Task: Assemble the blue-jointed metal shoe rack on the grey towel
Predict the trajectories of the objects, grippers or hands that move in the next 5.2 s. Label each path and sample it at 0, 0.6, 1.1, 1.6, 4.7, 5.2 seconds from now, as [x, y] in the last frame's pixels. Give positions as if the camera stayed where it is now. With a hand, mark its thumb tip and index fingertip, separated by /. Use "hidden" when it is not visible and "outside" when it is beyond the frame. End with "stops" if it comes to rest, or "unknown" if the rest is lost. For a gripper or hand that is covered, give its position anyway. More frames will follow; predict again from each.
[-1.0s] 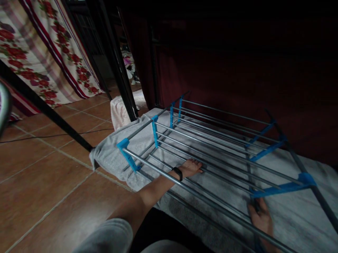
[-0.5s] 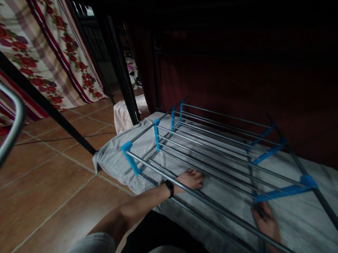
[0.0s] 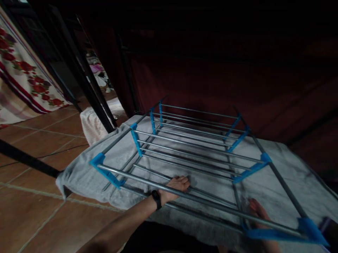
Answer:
thin metal rod: [180, 186] [178, 184] [176, 184] [178, 190] [186, 200] [187, 208]
left hand: [187, 188]/[188, 189] [187, 189]/[190, 188] [179, 191]/[189, 189] [187, 196]/[190, 193] [201, 207]/[204, 202] [201, 214]/[203, 211]

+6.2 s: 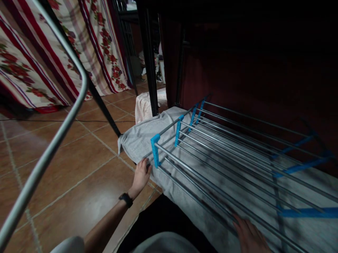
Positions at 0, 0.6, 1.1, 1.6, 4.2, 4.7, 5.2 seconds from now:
thin metal rod: [209, 202] [208, 201] [207, 200] [204, 196] [206, 196] stops
left hand: [150, 166]/[150, 161] [143, 158]/[144, 156] [156, 168]/[158, 158] [160, 157]/[159, 152] [157, 163]/[159, 163] [156, 162]/[160, 162] [158, 165]/[161, 161]

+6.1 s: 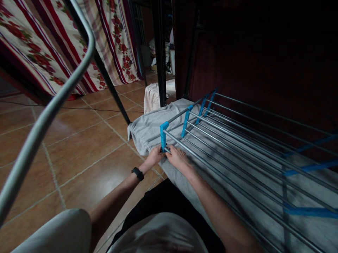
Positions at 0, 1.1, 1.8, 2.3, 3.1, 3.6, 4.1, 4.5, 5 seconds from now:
blue-jointed metal shoe rack: [232, 149] [236, 152] [236, 153] [235, 153] [235, 153] [233, 148] [249, 151] [249, 151] [240, 148]
thin metal rod: [211, 187] [216, 197] [211, 193] [211, 194] [212, 194] [208, 188] [209, 188] [207, 184] [207, 182]
left hand: [164, 154]/[167, 150] [163, 156]/[164, 154] [163, 156]/[165, 154] [164, 157]/[165, 156] [165, 158]/[167, 157] [167, 157]/[165, 156] [181, 178]/[184, 172] [202, 185]/[202, 183] [201, 183]/[202, 182]
right hand: [168, 153]/[169, 150] [224, 208]/[222, 196] [209, 196]/[207, 190] [210, 198]/[208, 193] [211, 199]/[208, 193] [208, 198]/[206, 192] [219, 204]/[220, 199] [260, 251]/[255, 240] outside

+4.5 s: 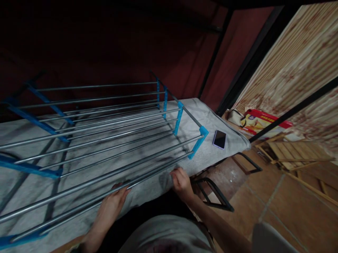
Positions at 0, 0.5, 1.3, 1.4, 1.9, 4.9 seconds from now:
right hand: [176, 176]/[172, 174] [189, 160]/[189, 157] [189, 162]/[188, 159] [188, 162]/[188, 159] [187, 163]/[187, 158] [193, 160]/[192, 154]

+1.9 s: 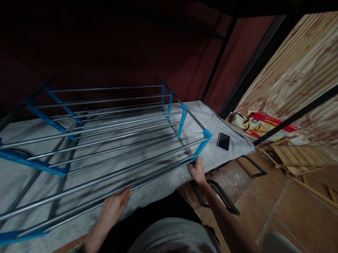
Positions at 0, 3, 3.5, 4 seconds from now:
thin metal rod: [134, 183] [142, 182] [142, 182] hidden
right hand: [191, 164]/[192, 159] [198, 161]/[196, 155] [189, 134]/[188, 134] [179, 135]/[178, 133]

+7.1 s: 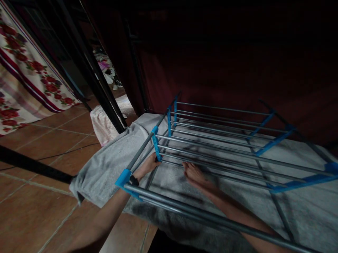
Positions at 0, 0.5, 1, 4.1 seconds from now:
blue-jointed metal shoe rack: [211, 156] [213, 157] [214, 157] [220, 157]
left hand: [160, 163]/[162, 158] [162, 168]/[164, 165] [165, 170]/[166, 167] [168, 165]/[166, 156]

